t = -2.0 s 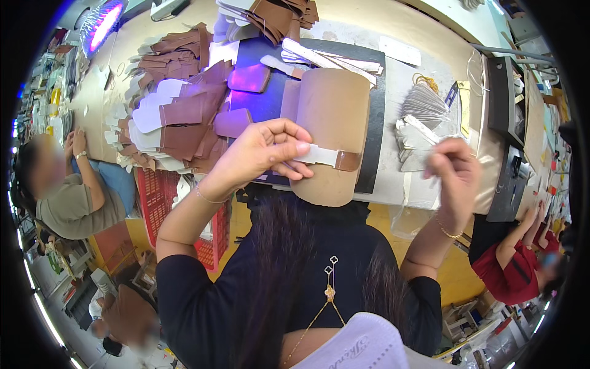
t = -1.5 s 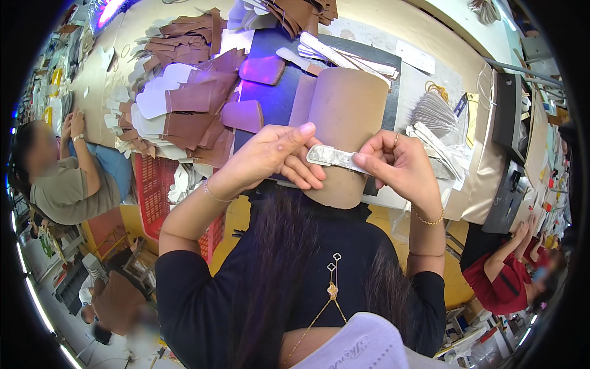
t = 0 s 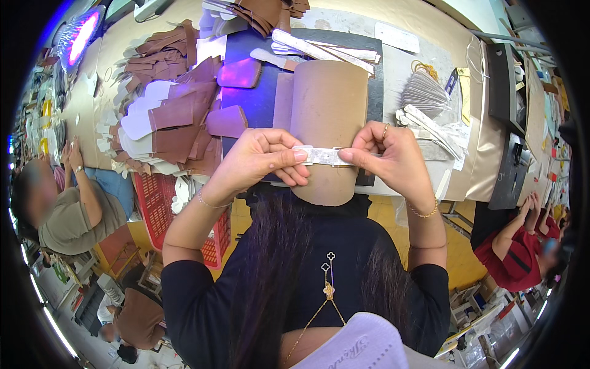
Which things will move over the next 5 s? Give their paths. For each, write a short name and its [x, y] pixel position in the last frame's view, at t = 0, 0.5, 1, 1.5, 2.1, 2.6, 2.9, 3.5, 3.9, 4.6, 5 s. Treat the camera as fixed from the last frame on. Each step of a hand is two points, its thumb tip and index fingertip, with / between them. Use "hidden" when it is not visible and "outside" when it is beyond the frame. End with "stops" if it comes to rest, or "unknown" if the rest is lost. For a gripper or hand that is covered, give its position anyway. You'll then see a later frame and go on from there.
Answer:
brown leather strap with white tab: [337, 163] [328, 149] [314, 153] [310, 153] [337, 136] [314, 143] [319, 144] [320, 51] [321, 48] hidden hidden
white reinforcement strip: [337, 157] [327, 158] [312, 161] [309, 159] [332, 143] [312, 149] [318, 151] [319, 49] [321, 46] hidden hidden
brown leather strap with white tab: hidden hidden hidden hidden hidden hidden hidden hidden hidden [180, 32] [199, 72]
left hand: [302, 150]/[303, 154] [278, 149]/[279, 151] [278, 149]/[281, 152] [273, 147]/[277, 151] [274, 144]/[278, 144] [280, 147]/[282, 150] [288, 146]/[290, 146] [282, 35]/[278, 39] [180, 4]/[178, 13] [161, 11]/[158, 13] [158, 69]/[167, 53]
right hand: [345, 153]/[358, 154] [372, 163]/[379, 160] [355, 151]/[356, 154] [356, 150]/[353, 152] [295, 208]/[279, 161] [354, 184]/[365, 139] [375, 153]/[380, 126] [438, 125]/[442, 119] [433, 129]/[437, 124] [442, 135]/[442, 132] [445, 142]/[444, 142]

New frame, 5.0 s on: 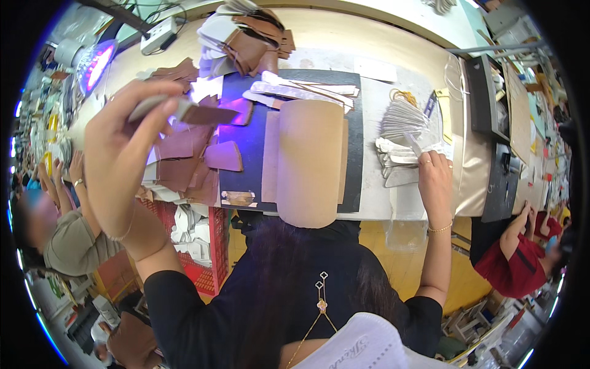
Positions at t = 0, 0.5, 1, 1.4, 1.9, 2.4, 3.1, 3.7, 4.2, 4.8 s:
brown leather strap with white tab: [198, 113] [328, 174] [321, 173] [319, 179] [319, 179] [323, 180] [313, 168] [307, 171] [308, 173] [325, 165]
white reinforcement strip: [415, 147] [419, 168] [398, 184] [318, 171] [318, 172] [318, 172] [311, 176] [305, 179] [307, 180] [324, 172]
left hand: [167, 109]/[173, 96] [297, 164]/[298, 155] [283, 162]/[285, 169] [266, 147]/[288, 169] [275, 154]/[289, 171] [284, 163]/[289, 172] [270, 168]/[273, 175] [270, 172]/[274, 177] [267, 171]/[269, 177] [265, 176]/[271, 177]
right hand: [426, 163]/[425, 163] [424, 173]/[429, 172] [402, 179]/[402, 174] [334, 166]/[342, 168] [325, 165]/[335, 168] [328, 169]/[335, 170] [337, 180]/[350, 166] [338, 174]/[345, 162] [339, 174]/[341, 171] [279, 232]/[263, 181]

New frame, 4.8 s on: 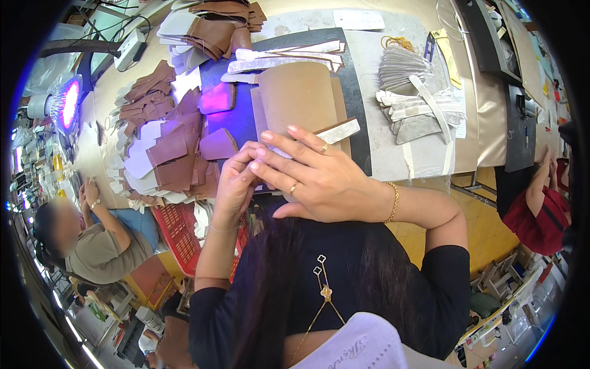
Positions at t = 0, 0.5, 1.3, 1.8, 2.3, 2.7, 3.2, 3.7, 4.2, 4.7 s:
brown leather strap with white tab: [321, 132] [305, 140] [281, 50] hidden hidden hidden hidden hidden hidden hidden
white reinforcement strip: [321, 139] [304, 148] [281, 51] hidden hidden hidden hidden hidden hidden hidden
brown leather strap with white tab: hidden hidden hidden hidden [129, 167] [103, 171] [329, 158] [320, 161] stops
white reinforcement strip: [431, 105] [431, 105] [429, 91] [441, 91] [440, 128] [446, 94] [452, 108] [304, 154] stops
left hand: [259, 157]/[267, 157] [263, 156]/[272, 160] [244, 49]/[244, 54] [111, 125]/[116, 126] [120, 163]/[117, 171] [75, 187]/[75, 181] [277, 145]/[278, 136] [258, 133]/[287, 151] [278, 151]/[289, 157] [273, 152]/[282, 159]
right hand: [284, 213]/[254, 164] [338, 171]/[343, 115] [429, 99]/[435, 90] [438, 98]/[440, 99] [443, 95]/[448, 101] [437, 92]/[442, 80] [455, 115]/[450, 109] [317, 149]/[329, 149] [311, 148]/[326, 149] [324, 150]/[333, 146]

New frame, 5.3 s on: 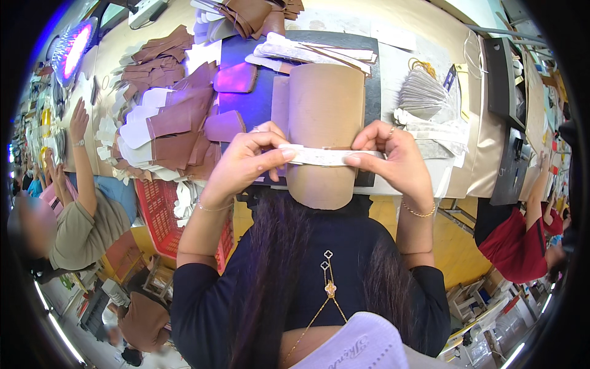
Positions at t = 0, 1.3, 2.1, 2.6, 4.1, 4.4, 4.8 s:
brown leather strap with white tab: [330, 149] [320, 148] [317, 147] [317, 140] [314, 58] hidden hidden
white reinforcement strip: [327, 158] [321, 156] [317, 155] [315, 148] [315, 54] hidden hidden
white reinforcement strip: hidden hidden hidden hidden [425, 137] [449, 142] [480, 143]
left hand: [289, 151]/[291, 154] [275, 149]/[277, 152] [274, 149]/[277, 152] [270, 146]/[274, 151] [269, 39]/[257, 39] [165, 100]/[171, 91] [109, 128]/[106, 136]
right hand: [349, 158]/[357, 148] [358, 142]/[358, 127] [355, 135]/[364, 120] [386, 153]/[396, 121] [423, 149]/[423, 143] [445, 140]/[449, 134] [481, 137]/[493, 121]

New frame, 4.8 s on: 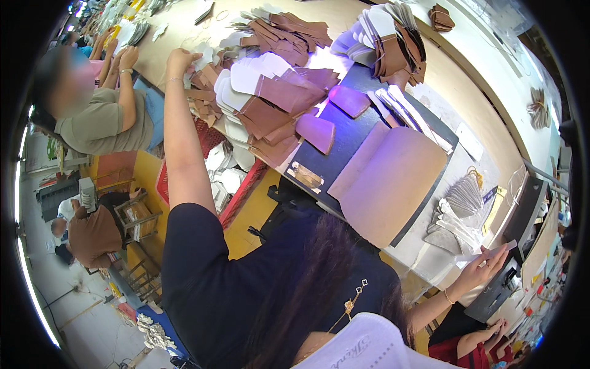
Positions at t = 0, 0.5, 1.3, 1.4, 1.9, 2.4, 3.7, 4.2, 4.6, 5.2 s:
white reinforcement strip: [487, 256] [495, 279] [487, 266] [487, 265] [485, 263] [485, 257] [489, 249] [487, 248] [498, 241] [438, 116]
brown leather strap with white tab: hidden hidden hidden hidden hidden hidden hidden hidden [154, 54] [351, 95]
brown leather strap with white tab: hidden hidden hidden hidden hidden hidden hidden hidden [174, 74] [317, 187]
left hand: [200, 55]/[192, 59] [193, 53]/[191, 55] [206, 64]/[205, 62] [208, 63]/[206, 61] [208, 80]/[210, 80] [208, 67]/[209, 67] [216, 78]/[212, 71] [213, 90]/[200, 59] [175, 83]/[148, 41] [306, 183]/[372, 29]
right hand: [489, 252]/[504, 243] [500, 278]/[515, 280] [496, 267]/[507, 253] [495, 267]/[506, 252] [494, 265]/[502, 252] [493, 259]/[502, 245] [497, 251]/[505, 238] [496, 250]/[503, 236] [511, 235]/[518, 224] [420, 149]/[395, 141]

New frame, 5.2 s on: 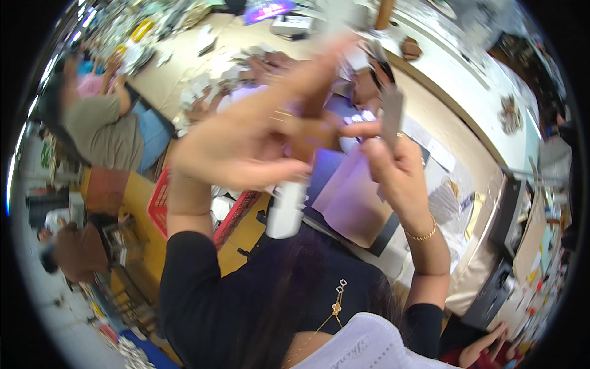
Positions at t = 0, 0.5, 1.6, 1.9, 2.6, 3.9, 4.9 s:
white reinforcement strip: [392, 118] hidden [412, 164] [439, 172] [445, 150] [430, 203] [365, 212]
brown leather strap with white tab: [318, 92] [425, 175] [332, 152] [364, 157] [427, 150] [391, 167] [391, 167]
brown leather strap with white tab: [301, 157] [349, 229] [313, 189] [344, 192] [381, 248] [368, 214] [368, 221]
left hand: [293, 163]/[329, 57] [381, 211]/[458, 170] [295, 202]/[348, 120] [336, 204]/[383, 135] [368, 254]/[424, 239] [341, 187]/[344, 194] [347, 179]/[349, 203]
right hand: [378, 141]/[362, 144] [423, 167]/[401, 153] [394, 180]/[396, 172] [424, 172]/[421, 163] [437, 169]/[425, 158] [418, 216]/[429, 219] [372, 208]/[377, 218]

